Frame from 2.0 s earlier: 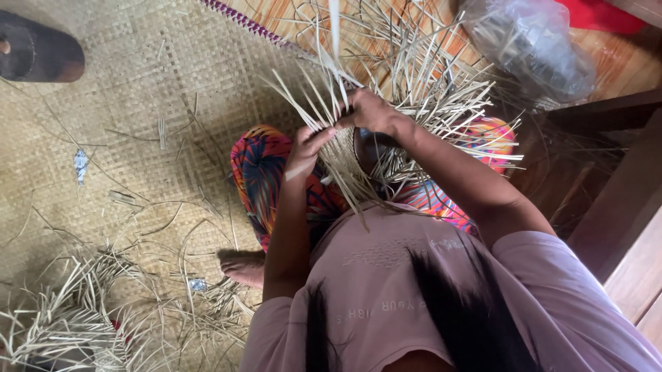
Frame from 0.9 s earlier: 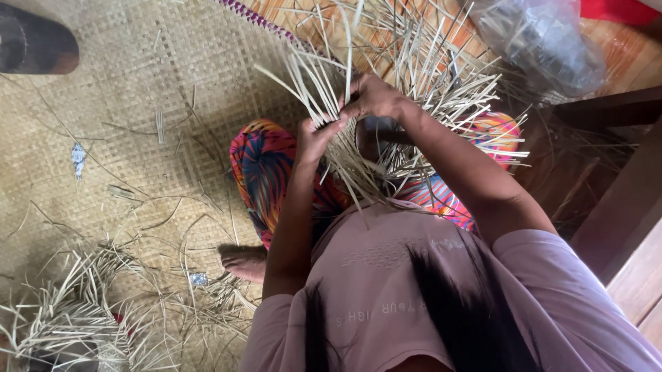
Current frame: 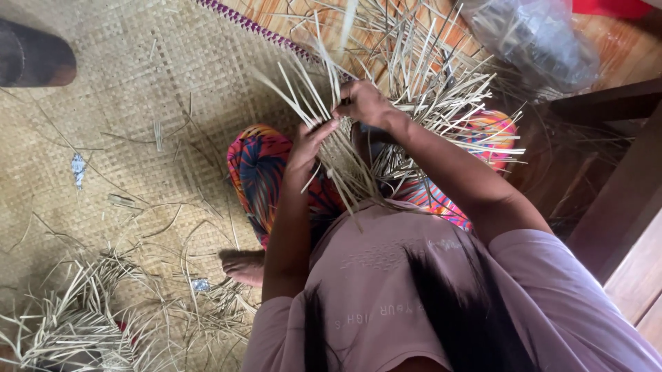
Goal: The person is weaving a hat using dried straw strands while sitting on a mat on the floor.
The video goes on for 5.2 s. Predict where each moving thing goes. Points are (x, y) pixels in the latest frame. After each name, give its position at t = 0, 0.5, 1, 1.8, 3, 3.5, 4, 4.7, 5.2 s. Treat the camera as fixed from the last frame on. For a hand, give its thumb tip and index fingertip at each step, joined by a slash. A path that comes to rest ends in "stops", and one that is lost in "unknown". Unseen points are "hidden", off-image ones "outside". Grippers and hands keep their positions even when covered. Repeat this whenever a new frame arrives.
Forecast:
partly woven straw hat on a wooden form: (372, 148) (375, 145) (373, 144) (377, 141) (374, 139) (374, 139) (374, 140) (372, 137) (374, 133)
left hand: (340, 119)/(339, 120) (342, 129)/(342, 122) (337, 112)/(336, 120) (346, 120)/(344, 124) (341, 122)/(340, 118) (339, 118)/(341, 112) (339, 118)/(337, 114) (341, 115)/(342, 106) (349, 114)/(347, 111)
right hand: (338, 117)/(335, 108) (341, 120)/(337, 110) (341, 124)/(338, 115) (341, 109)/(343, 103) (343, 106)/(346, 103) (349, 111)/(346, 109) (339, 110)/(337, 109) (372, 82)/(382, 93) (363, 2)/(372, 17)

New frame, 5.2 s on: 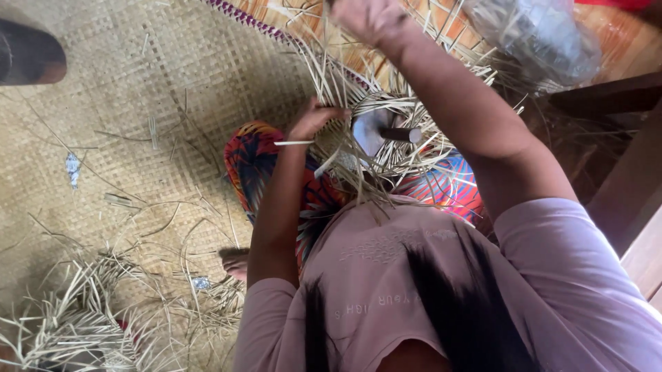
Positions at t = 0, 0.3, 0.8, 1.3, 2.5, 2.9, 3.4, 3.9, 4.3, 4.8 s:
left hand: (345, 115)/(343, 112) (348, 115)/(342, 111) (353, 112)/(345, 98) (341, 98)/(338, 96) (345, 108)/(339, 99) (345, 109)/(339, 98) (322, 111)/(321, 117) (301, 121)/(295, 129) (313, 135)/(306, 147) (307, 134)/(309, 132)
right hand: (358, 4)/(367, 19) (340, 87)/(338, 85) (350, 108)/(347, 103) (327, 104)/(324, 105) (417, 13)/(421, 2) (359, 86)/(347, 89) (338, 152)/(313, 155) (341, 191)/(320, 171) (340, 189)/(329, 176) (339, 184)/(330, 175)

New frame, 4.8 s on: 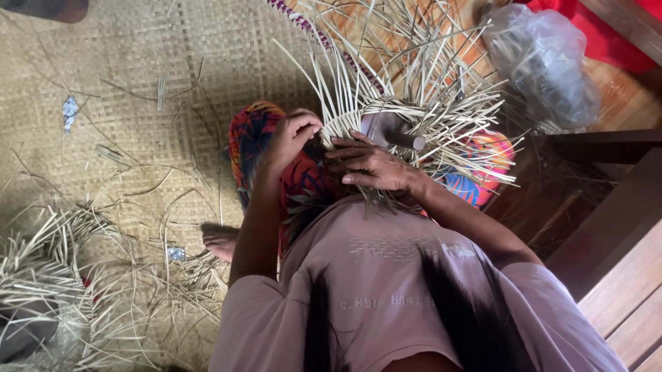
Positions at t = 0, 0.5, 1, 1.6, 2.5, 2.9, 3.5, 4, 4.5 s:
partly woven straw hat on a wooden form: (382, 134) (382, 134) (380, 133) (384, 126) (389, 104) (389, 88) (391, 100) (405, 152) (405, 152)
left hand: (317, 128)/(320, 126) (324, 134)/(318, 113) (327, 122)/(317, 108) (360, 105)/(365, 91) (382, 85)/(376, 56) (381, 77)/(379, 45) (378, 84)/(372, 55) outside outside
right hand: (343, 182)/(334, 172) (342, 182)/(335, 172) (358, 182)/(345, 176) (352, 199)/(345, 189) outside outside outside outside outside

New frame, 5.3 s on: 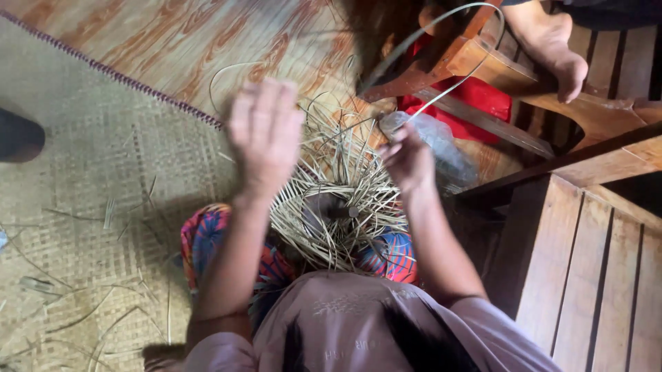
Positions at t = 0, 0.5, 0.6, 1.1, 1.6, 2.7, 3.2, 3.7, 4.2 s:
partly woven straw hat on a wooden form: (327, 214) (327, 214) (327, 214) (327, 214) (327, 214) (342, 214) (337, 213) stops
long single straw strand: (471, 72) (394, 97) (414, 102) (335, 180) (376, 163) (318, 198) (317, 199) (315, 201) (309, 203)
left hand: (289, 109)/(269, 89) (321, 169)/(295, 155) (326, 180)/(311, 183) (313, 203)/(314, 203) (262, 216)/(263, 215) (266, 214)/(261, 211) (308, 195)/(295, 192) (293, 219)/(296, 214) (282, 224)/(273, 230)
right hand: (410, 124)/(408, 127) (347, 179)/(345, 179) (349, 179)/(346, 179) (310, 224)/(317, 203) (550, 114)/(538, 119) (326, 197)/(325, 195) (321, 200)/(322, 198) stops

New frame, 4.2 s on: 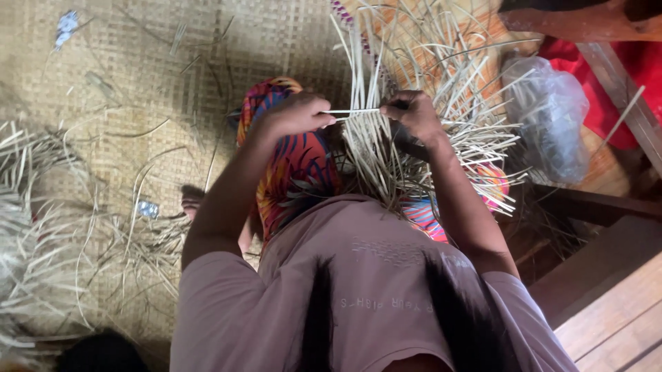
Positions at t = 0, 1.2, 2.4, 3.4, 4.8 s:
partly woven straw hat on a wooden form: (403, 139) (389, 137) (382, 141) (381, 139) (389, 142)
long single straw strand: (370, 111) (375, 103) (357, 105) (346, 111) (348, 112)
left hand: (332, 122)/(318, 124) (333, 122)/(329, 127) (317, 118)/(317, 132) (318, 118)/(321, 127) (331, 125)/(323, 130)
right hand: (380, 114)/(385, 112) (400, 102)/(404, 99) (379, 106)/(377, 101) (359, 109)/(361, 110) (359, 111)/(360, 109)

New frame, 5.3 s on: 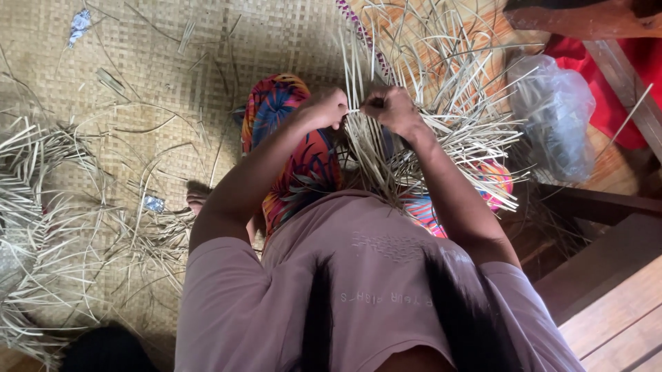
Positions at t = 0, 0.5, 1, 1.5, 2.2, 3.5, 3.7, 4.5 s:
partly woven straw hat on a wooden form: (396, 141) (398, 144) (399, 148) (399, 147) (394, 147) (397, 154) (398, 154) (391, 154)
long single straw strand: (355, 112) (360, 113) (364, 111) (365, 112) (369, 113) (355, 118) stops
right hand: (363, 112)/(364, 111) (367, 115)/(367, 113) (376, 111)/(371, 109) (373, 114)/(375, 114) (378, 110)/(378, 107) (359, 126)/(357, 124) (359, 127)/(356, 124) (355, 119)/(359, 111)

